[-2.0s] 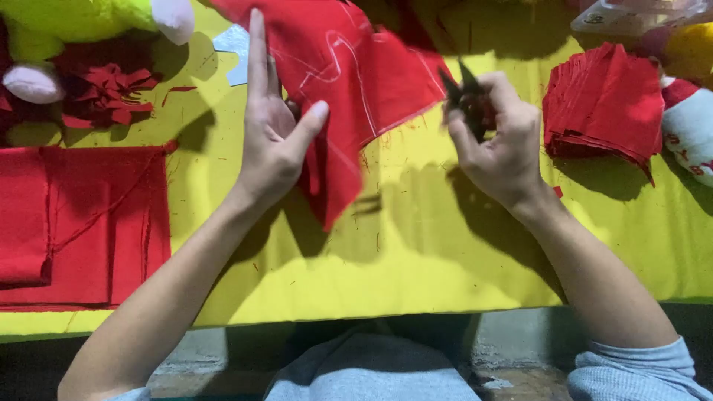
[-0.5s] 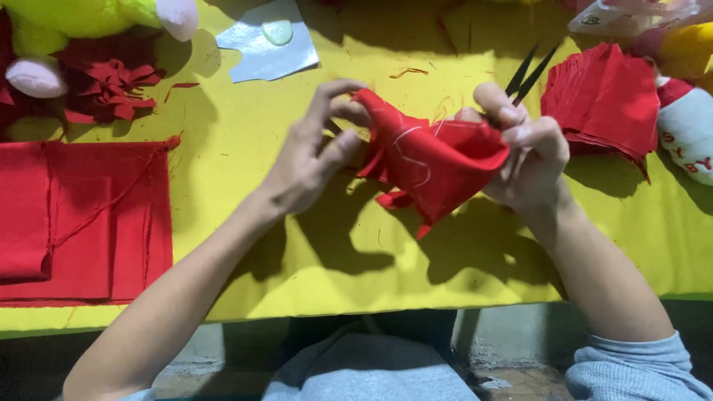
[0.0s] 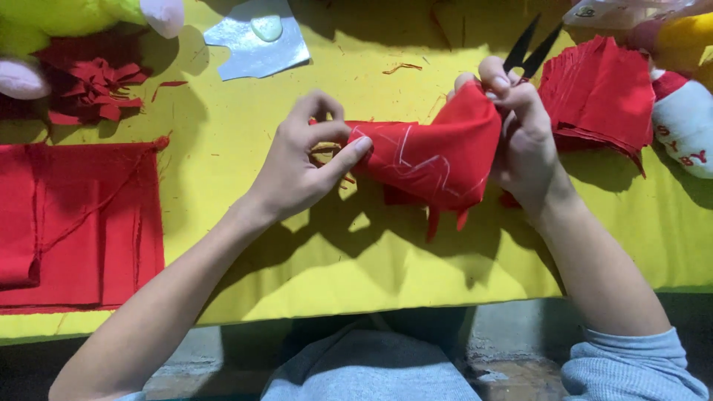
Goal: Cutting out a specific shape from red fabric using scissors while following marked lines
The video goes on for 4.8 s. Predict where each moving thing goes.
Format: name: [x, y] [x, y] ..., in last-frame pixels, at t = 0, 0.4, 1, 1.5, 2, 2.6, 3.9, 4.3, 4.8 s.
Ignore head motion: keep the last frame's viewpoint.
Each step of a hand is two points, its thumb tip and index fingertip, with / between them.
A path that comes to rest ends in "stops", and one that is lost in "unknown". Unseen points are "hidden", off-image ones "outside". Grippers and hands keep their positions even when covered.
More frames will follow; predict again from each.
red fabric with white chalk lines: [429, 159] [396, 123] [344, 121] [355, 121] [360, 119] [350, 116] [348, 115] [351, 110] [334, 102]
black thread snips: [515, 76] [511, 70] [422, 132] [441, 130] [463, 114] [456, 115] [430, 140] [440, 124] [419, 145]
left hand: [365, 143]/[345, 158] [313, 96]/[333, 97] [323, 107]/[235, 37] [370, 139]/[289, 34] [366, 143]/[358, 95] [362, 135]/[340, 75] [356, 130]/[329, 69] [368, 142]/[316, 48] [345, 124]/[304, 54]
right hand: [490, 102]/[501, 96] [483, 74]/[486, 67] [398, 145]/[380, 154] [397, 149]/[418, 149] [417, 125]/[433, 125] [413, 127]/[429, 131] [398, 151]/[399, 154] [405, 138]/[408, 138] [429, 120]/[387, 140]

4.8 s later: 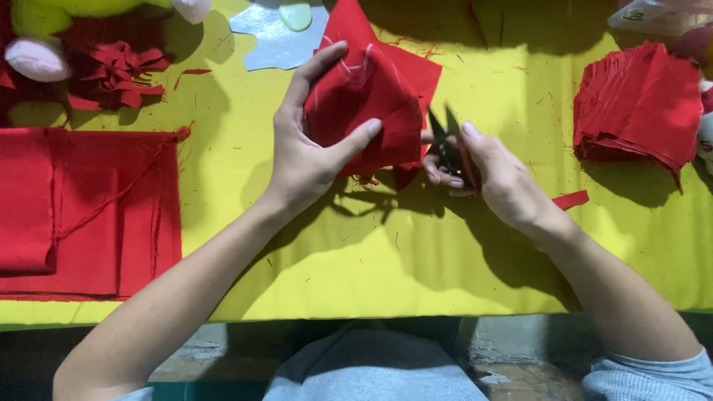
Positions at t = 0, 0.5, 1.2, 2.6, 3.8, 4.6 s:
red fabric with white chalk lines: [368, 100] [373, 97] [426, 111] [409, 177] [393, 167] [392, 174]
black thread snips: [451, 148] [447, 145] [538, 98] [490, 112] [478, 117] [466, 127]
left hand: [378, 124]/[340, 48] [387, 128]/[328, 40] [297, 83]/[325, 57] [418, 124]/[418, 78] [403, 121]/[417, 97] [410, 131]/[418, 94]
right hand: [466, 124]/[416, 141] [453, 138]/[413, 132] [516, 117]/[525, 122] [430, 143]/[445, 105] [474, 103]/[449, 132] [468, 128]/[440, 121]

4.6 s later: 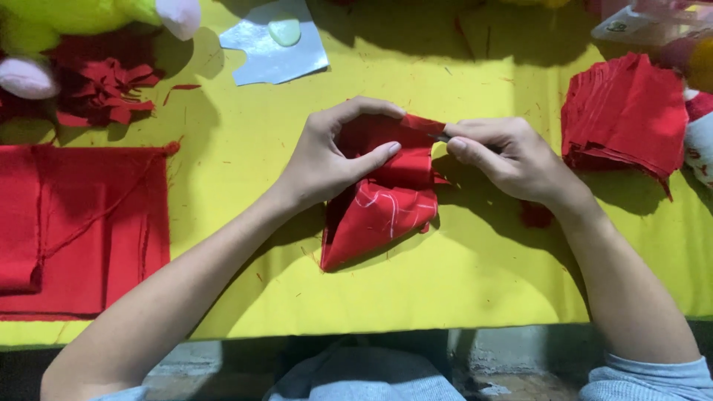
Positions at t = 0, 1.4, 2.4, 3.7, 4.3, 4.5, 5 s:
right hand: [456, 141]/[429, 134] [453, 146]/[425, 128] [451, 146]/[424, 129] [457, 147]/[435, 154] [455, 146]/[432, 148] [456, 146]/[431, 144] [455, 146]/[432, 139]

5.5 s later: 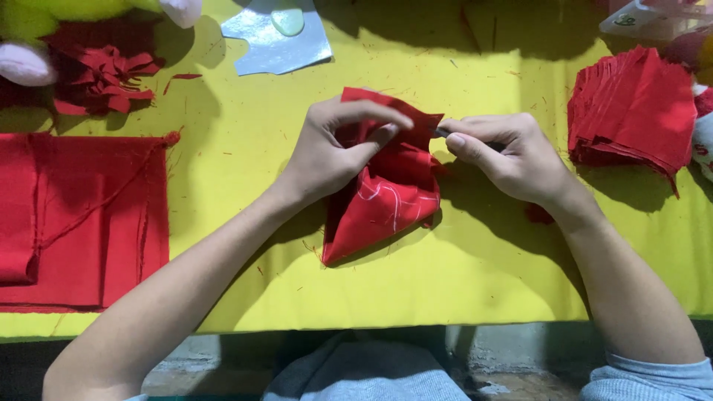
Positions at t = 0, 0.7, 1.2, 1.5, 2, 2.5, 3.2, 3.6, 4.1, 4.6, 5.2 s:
black thread snips: [449, 134] [450, 134] [448, 138] [446, 136] [439, 139] stops
left hand: [393, 133]/[406, 123] [398, 139]/[410, 117] [400, 139]/[412, 117] [400, 139]/[413, 117] [407, 139]/[409, 117] stops

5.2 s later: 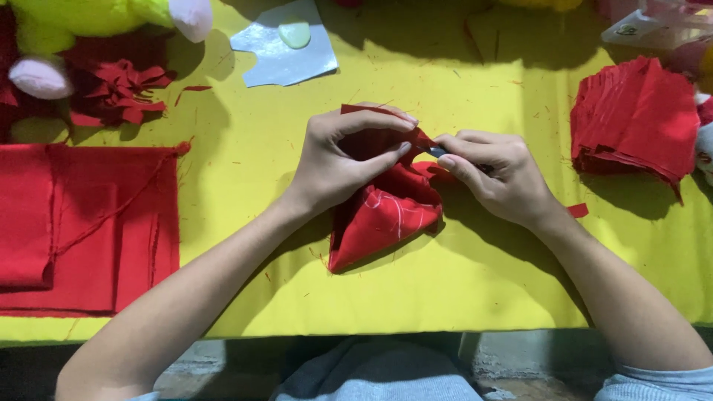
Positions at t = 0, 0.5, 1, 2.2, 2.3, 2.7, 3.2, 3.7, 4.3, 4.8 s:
left hand: [412, 149]/[416, 128] [409, 147]/[411, 126] [411, 148]/[413, 127] [414, 150]/[417, 127] [412, 151]/[417, 127] [413, 150]/[414, 120] [416, 159]/[418, 126] stops
right hand: [444, 155]/[430, 139] [445, 157]/[430, 138] [442, 155]/[426, 139] [438, 155]/[423, 136] [440, 154]/[423, 136] [444, 153]/[426, 134] [441, 156]/[421, 140] [439, 157]/[419, 151] [450, 154]/[430, 165] [444, 152]/[460, 196]

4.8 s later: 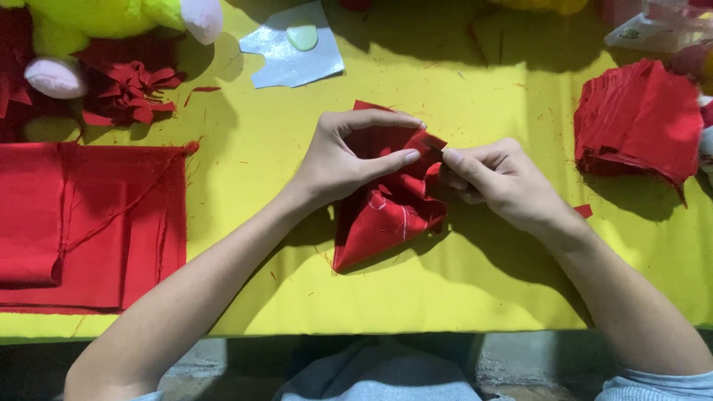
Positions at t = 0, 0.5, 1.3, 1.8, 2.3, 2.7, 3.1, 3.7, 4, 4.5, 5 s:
black thread snips: [441, 155] [439, 155] [438, 155] [436, 158] [437, 160] [437, 158] [440, 152] [460, 168] [463, 163] [458, 167] [445, 157]
left hand: [419, 159]/[422, 120] [421, 160]/[421, 121] [419, 159]/[420, 121] [415, 159]/[418, 129] [418, 162]/[422, 135] [418, 162]/[422, 135] [409, 147]/[415, 109] [411, 146]/[409, 130] [412, 149]/[408, 127] [416, 157]/[420, 120] [415, 162]/[424, 117]
right hand: [448, 152]/[464, 195] [446, 158]/[436, 186] [444, 161]/[424, 153] [441, 162]/[420, 173] [439, 164]/[437, 192] [440, 162]/[455, 196] [446, 154]/[455, 188] [453, 150]/[462, 194] [460, 147]/[463, 189] [455, 151]/[444, 180] [452, 158]/[428, 162]

